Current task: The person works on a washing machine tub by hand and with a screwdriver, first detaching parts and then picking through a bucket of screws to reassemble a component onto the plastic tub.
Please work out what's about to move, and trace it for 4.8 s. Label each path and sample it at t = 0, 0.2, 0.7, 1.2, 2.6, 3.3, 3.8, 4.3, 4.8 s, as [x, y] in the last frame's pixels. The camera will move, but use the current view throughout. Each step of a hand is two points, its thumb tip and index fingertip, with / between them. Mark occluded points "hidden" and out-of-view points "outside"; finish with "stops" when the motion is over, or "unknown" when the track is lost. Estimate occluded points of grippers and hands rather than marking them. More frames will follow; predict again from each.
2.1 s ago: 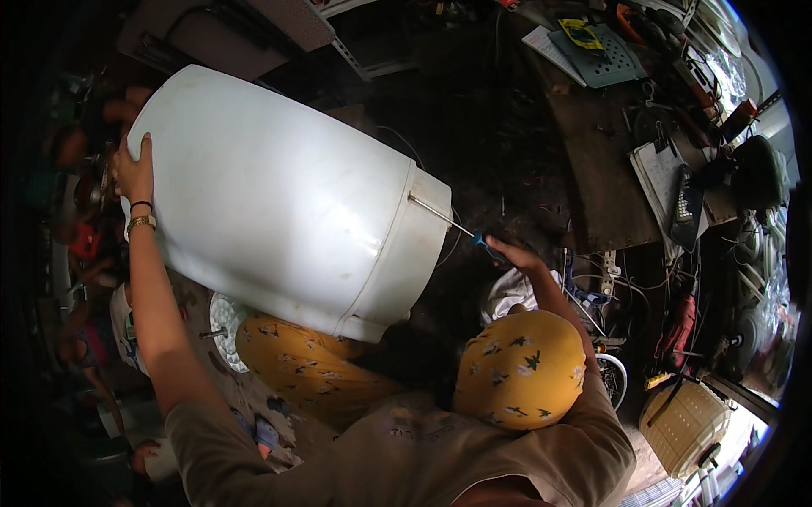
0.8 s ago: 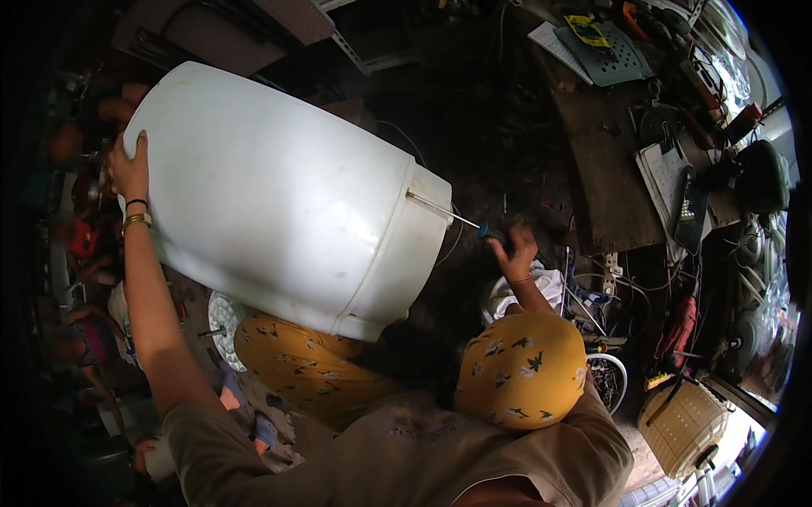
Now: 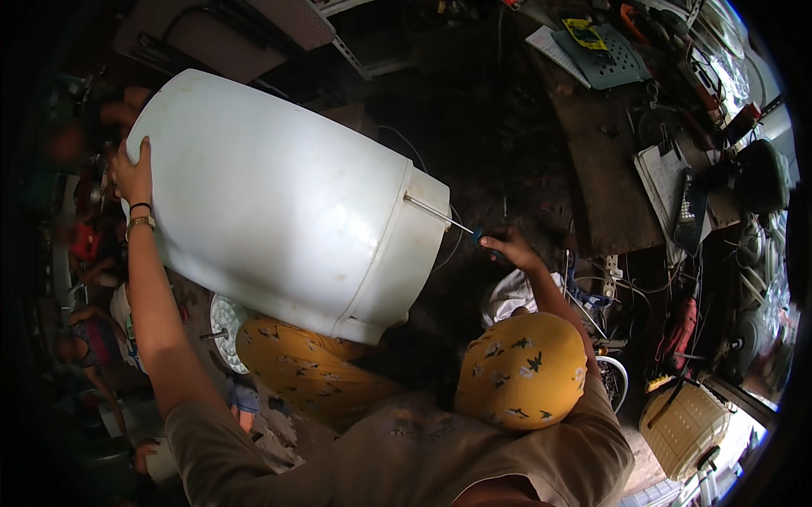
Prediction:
screwdriver with blue and black handle: [471, 232] [475, 230] [477, 230] [474, 227] [472, 224] [469, 227] [468, 223] [467, 231] [500, 260]
right hand: [484, 240]/[488, 240] [483, 237]/[499, 228] [481, 235]/[498, 232] [476, 236]/[489, 236] [470, 227]/[482, 226] [467, 231]/[475, 231] [468, 226]/[476, 223] [464, 224]/[466, 244] [554, 283]/[558, 279]

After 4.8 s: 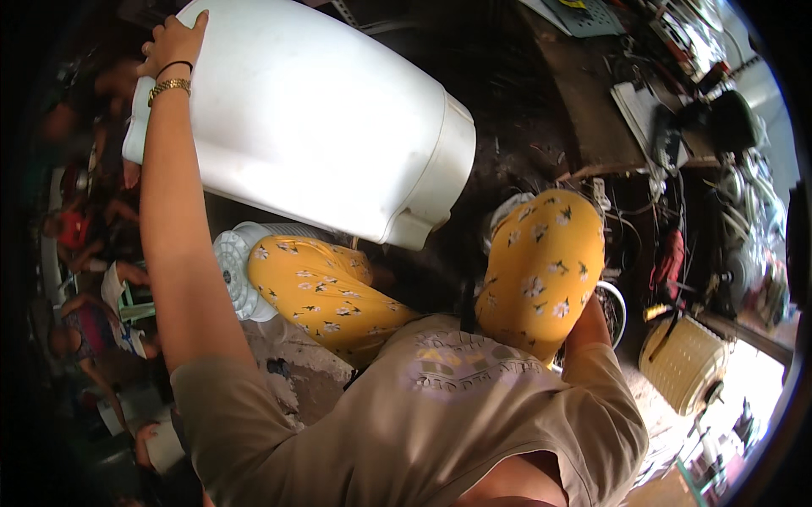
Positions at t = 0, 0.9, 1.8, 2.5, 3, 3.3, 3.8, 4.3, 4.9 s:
screwdriver with blue and black handle: [501, 188] [551, 236] stops
left hand: [208, 15]/[173, 16] [158, 68]/[139, 68] [161, 61]/[141, 70] [161, 61]/[140, 71] [158, 63]/[137, 63] unknown
right hand: [551, 208]/[554, 206] [587, 368]/[598, 363] [616, 326]/[619, 323] [599, 350]/[606, 352] [605, 349]/[605, 352] [612, 350]/[617, 352] [587, 332]/[593, 332] [597, 327]/[600, 325] [620, 326]/[625, 322]

